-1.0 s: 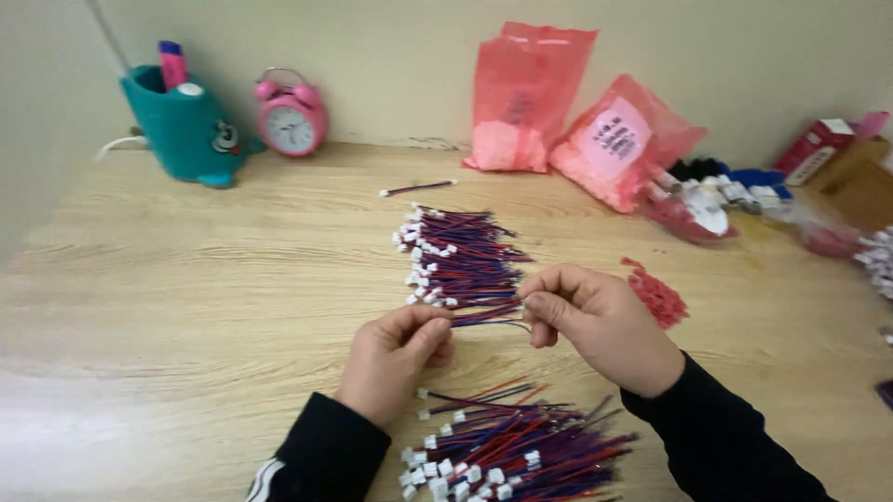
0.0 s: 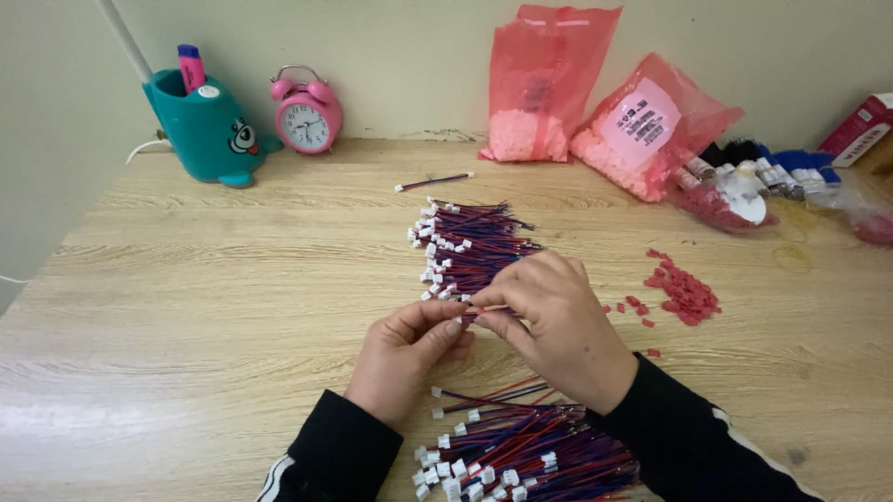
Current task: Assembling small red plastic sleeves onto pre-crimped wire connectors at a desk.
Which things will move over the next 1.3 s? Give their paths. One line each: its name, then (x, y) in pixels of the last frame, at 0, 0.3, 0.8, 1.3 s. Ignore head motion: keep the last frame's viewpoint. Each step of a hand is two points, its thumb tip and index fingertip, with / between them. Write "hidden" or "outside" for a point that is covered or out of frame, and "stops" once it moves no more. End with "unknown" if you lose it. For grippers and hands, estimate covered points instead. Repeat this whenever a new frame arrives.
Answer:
right hand: (475, 316)/(476, 302) (472, 323)/(471, 312) (468, 330)/(466, 320) (469, 333)/(468, 325)

